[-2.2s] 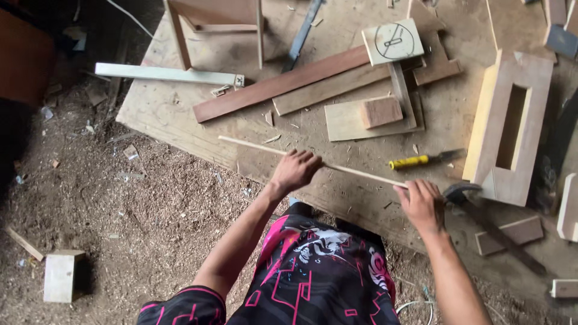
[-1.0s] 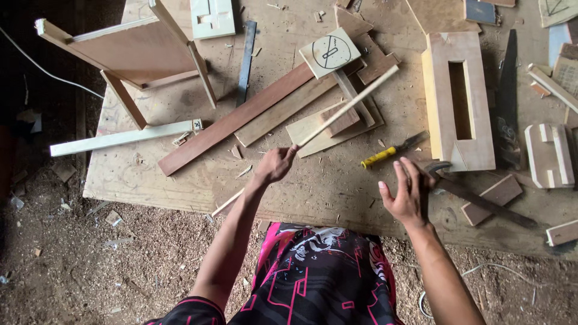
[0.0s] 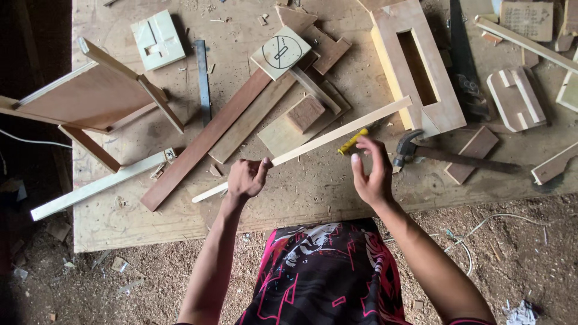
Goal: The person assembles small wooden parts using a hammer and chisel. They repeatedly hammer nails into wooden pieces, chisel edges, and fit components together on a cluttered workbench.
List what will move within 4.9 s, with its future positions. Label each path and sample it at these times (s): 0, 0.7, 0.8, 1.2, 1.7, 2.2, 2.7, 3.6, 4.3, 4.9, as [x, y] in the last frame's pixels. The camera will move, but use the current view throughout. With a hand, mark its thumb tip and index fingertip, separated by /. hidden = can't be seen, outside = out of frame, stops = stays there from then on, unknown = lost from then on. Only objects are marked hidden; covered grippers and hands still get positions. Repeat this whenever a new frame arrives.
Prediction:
long thin wooden strip: [302, 150] [308, 153] [308, 148] [322, 148] [334, 129] [332, 136] [332, 138] [333, 157] [338, 158] [338, 155]
wooden box with slot: [415, 69] [415, 69] [415, 69] [419, 65] [459, 42] [436, 70] [430, 69] [407, 63] [406, 62] [408, 67]
left hand: [268, 159]/[271, 166] [295, 161]/[277, 178] [300, 161]/[280, 177] [323, 164]/[312, 183] [333, 152]/[321, 174] [333, 155]/[324, 178] [333, 159]/[325, 178] [336, 160]/[329, 179] [342, 165]/[332, 185] [340, 166]/[333, 182]
right hand: [355, 155]/[361, 137] [407, 126]/[392, 124] [394, 120]/[401, 113] [394, 91]/[414, 71] [510, 56]/[456, 55] [468, 61]/[443, 76] [463, 63]/[442, 76] [387, 84]/[402, 70] [379, 94]/[400, 75] [384, 112]/[398, 79]

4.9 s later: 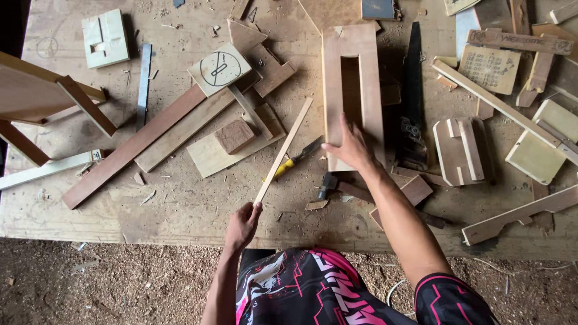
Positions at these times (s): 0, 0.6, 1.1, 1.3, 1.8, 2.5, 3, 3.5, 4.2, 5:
long thin wooden strip: [263, 190] [257, 205] [254, 110] [284, 83] [266, 103] [234, 119] [211, 126] [197, 128] [214, 122] [345, 105]
white wooden stick with marked end: [41, 172] [41, 172] [41, 172] [41, 172] [41, 172] [41, 172] [41, 172] [30, 201] [74, 212] [232, 200]
left hand: [259, 204]/[254, 218] [258, 210]/[253, 205] [254, 196]/[250, 192] [262, 204]/[261, 203] [250, 202]/[250, 201] [207, 201]/[212, 200] [117, 185]/[118, 182] [81, 180]/[85, 176] [123, 217]/[111, 209] [298, 210]/[302, 190]
right hand: [321, 149]/[343, 113] [320, 164]/[314, 154] [332, 165]/[333, 163] [318, 173]/[318, 180] [300, 187]/[302, 197] [253, 199]/[257, 204] [232, 204]/[229, 211] [223, 212]/[220, 218] [236, 209]/[234, 215] [352, 193]/[353, 193]

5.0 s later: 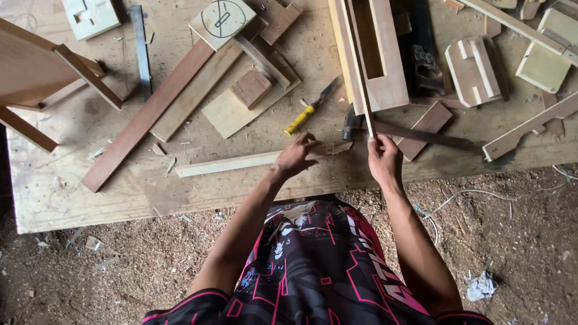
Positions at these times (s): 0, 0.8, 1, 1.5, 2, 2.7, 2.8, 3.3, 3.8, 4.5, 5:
long thin wooden strip: [355, 52] [389, 48] stops
white wooden stick with marked end: [251, 161] [238, 153] stops
yellow-handled chisel: [312, 107] [312, 107] [312, 107] [305, 113] [294, 133] [304, 135] [307, 133] [306, 111] [312, 114] [316, 119] [315, 120]
left hand: [319, 163]/[320, 143] [290, 149]/[281, 136] [301, 133]/[286, 118] [287, 124]/[282, 119] [281, 131]/[271, 116] [316, 136]/[302, 123] [322, 137]/[308, 121] [314, 101]/[315, 113] [323, 111]/[315, 118] [328, 123]/[317, 133] [329, 117]/[316, 132]
right hand: [370, 139]/[370, 140] [389, 107]/[392, 105] [386, 137]/[393, 122] [383, 134]/[390, 119] [379, 133]/[387, 117] [315, 142]/[307, 140] [313, 147]/[312, 146] [314, 134]/[307, 125] [306, 139]/[297, 125] [313, 137]/[304, 129] [310, 137]/[301, 130]

